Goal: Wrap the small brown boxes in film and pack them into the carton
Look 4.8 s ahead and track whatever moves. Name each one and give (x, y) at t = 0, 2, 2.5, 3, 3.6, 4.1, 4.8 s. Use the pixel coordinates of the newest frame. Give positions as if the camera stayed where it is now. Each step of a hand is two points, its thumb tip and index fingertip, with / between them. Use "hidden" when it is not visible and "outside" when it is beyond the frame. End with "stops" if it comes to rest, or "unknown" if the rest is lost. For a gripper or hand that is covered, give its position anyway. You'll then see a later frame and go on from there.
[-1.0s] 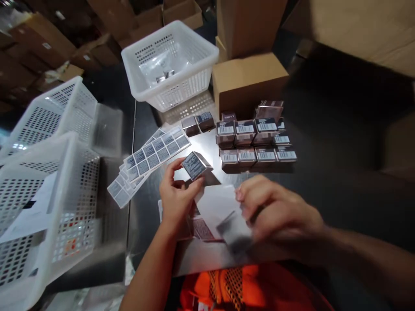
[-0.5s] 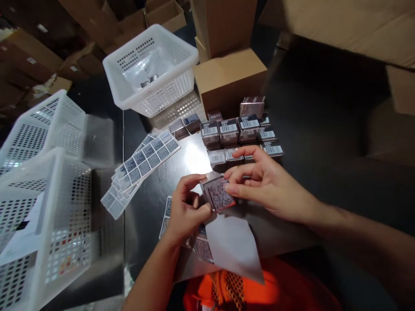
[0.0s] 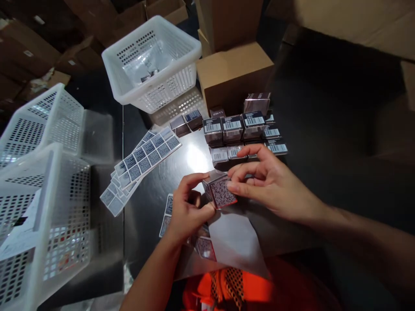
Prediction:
small brown box: (220, 191) (370, 145) (361, 145) hidden hidden hidden hidden
white backing sheet of clear labels: (230, 242) hidden hidden (215, 212) (185, 211) (195, 209) (201, 214)
right hand: (226, 185)/(237, 158) outside unknown

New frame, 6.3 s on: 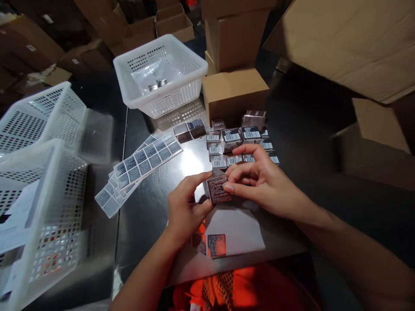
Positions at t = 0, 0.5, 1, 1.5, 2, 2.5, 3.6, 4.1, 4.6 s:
small brown box: (219, 187) (218, 187) (182, 163) (183, 163) (214, 185) (216, 186) hidden (412, 143) hidden
white backing sheet of clear labels: (230, 233) (230, 233) (200, 212) (207, 205) (234, 245) stops
left hand: (210, 194)/(210, 175) (211, 193)/(209, 175) (188, 172)/(168, 158) (190, 174)/(173, 160) (217, 196)/(206, 174) (218, 196)/(207, 175) unknown
right hand: (225, 187)/(233, 155) (224, 183)/(236, 155) (209, 207)/(204, 203) (223, 264)/(218, 264) (226, 184)/(235, 155) (223, 183)/(235, 159) unknown

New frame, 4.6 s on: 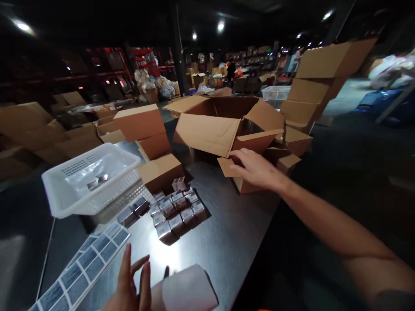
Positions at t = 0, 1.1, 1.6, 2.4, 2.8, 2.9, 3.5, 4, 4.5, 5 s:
small brown box: (178, 199) (178, 199) (178, 199) (162, 249) (173, 253) (173, 254) (174, 255) (173, 256) (136, 249) (132, 248)
white backing sheet of clear labels: (184, 291) (157, 281) (157, 276) (165, 286) (165, 286) (165, 286) (165, 286) (165, 286) (146, 289) (146, 288)
left hand: (142, 262)/(121, 243) (121, 260)/(125, 251) (118, 262)/(122, 254) (153, 262)/(138, 244) (158, 266)/(147, 245) (158, 267)/(148, 246) (158, 268)/(148, 246) (161, 267)/(149, 245) (134, 258)/(111, 251) (130, 255)/(109, 252)
right hand: (230, 168)/(227, 160) (146, 264)/(141, 250) (149, 258)/(143, 251) (160, 227)/(161, 226) (153, 248)/(157, 223) (154, 251)/(158, 224) (153, 252)/(159, 224) (154, 250)/(161, 220) (157, 287)/(148, 277) outside

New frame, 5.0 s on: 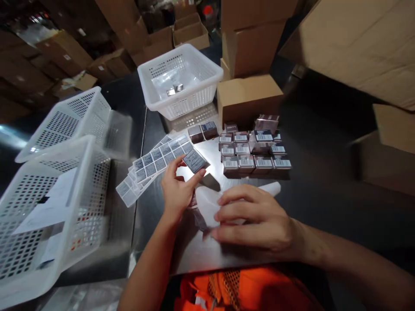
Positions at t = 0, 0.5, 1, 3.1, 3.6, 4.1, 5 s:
small brown box: (196, 162) (231, 184) (230, 184) outside hidden hidden hidden
small brown box: (263, 139) (263, 139) (263, 139) (263, 139) (263, 139) (263, 139) (217, 171)
white backing sheet of clear labels: (217, 206) (251, 240) (251, 240) (251, 240) (222, 212) (229, 203) (252, 243)
left hand: (203, 169)/(185, 156) (222, 197)/(215, 172) (224, 196)/(220, 173) (228, 190)/(226, 171) (199, 176)/(199, 161) (187, 166)/(188, 163) (222, 187)/(210, 168)
right hand: (229, 239)/(218, 242) (243, 178)/(244, 155) (239, 181)/(248, 160) outside (210, 206)/(202, 187) (213, 200)/(212, 202) (235, 200)/(236, 180)

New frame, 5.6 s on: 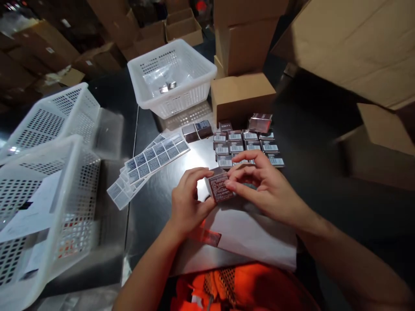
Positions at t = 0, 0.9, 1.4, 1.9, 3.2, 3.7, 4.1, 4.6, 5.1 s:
small brown box: (220, 185) (221, 185) (194, 167) (182, 161) (223, 183) (223, 183) (224, 185) (223, 184) (220, 186)
white backing sheet of clear labels: (246, 238) (246, 238) (228, 205) (225, 198) (263, 254) stops
left hand: (218, 191)/(210, 174) (218, 192)/(212, 175) (201, 176)/(181, 162) (192, 166)/(170, 158) (221, 193)/(212, 169) (222, 194)/(213, 170) (222, 193)/(213, 170) (221, 194)/(213, 170) (222, 197)/(210, 173)
right hand: (228, 183)/(232, 162) (227, 183)/(238, 164) (213, 214)/(214, 189) (212, 208)/(204, 208) (237, 178)/(250, 155) (237, 179)/(250, 156) (236, 179)/(250, 158) (235, 180)/(251, 158) (230, 209)/(225, 157)

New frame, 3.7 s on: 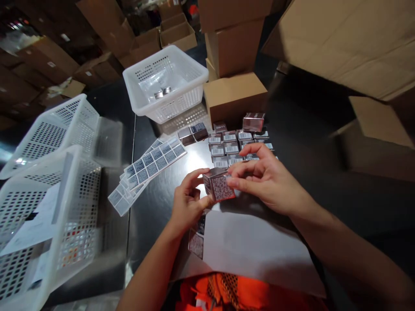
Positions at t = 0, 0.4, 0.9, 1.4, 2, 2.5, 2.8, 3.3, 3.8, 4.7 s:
small brown box: (219, 185) (220, 186) (219, 185) (217, 188) outside hidden hidden hidden hidden hidden
white backing sheet of clear labels: (256, 249) (256, 249) (256, 249) (256, 249) (256, 249) (256, 249) (264, 255) (221, 217) (234, 211) (233, 208)
left hand: (218, 195)/(208, 172) (218, 195)/(208, 172) (217, 196)/(208, 172) (218, 199)/(205, 175) (224, 199)/(208, 172) (223, 192)/(209, 173) (198, 178)/(190, 166) (178, 165)/(192, 171) (199, 194)/(197, 175) (186, 185)/(193, 181)
right hand: (228, 181)/(242, 157) (227, 180)/(242, 158) (226, 181)/(242, 158) (223, 210)/(219, 159) outside outside (279, 190)/(271, 163) (203, 191)/(202, 188) (218, 232)/(210, 233) (253, 126)/(283, 91)

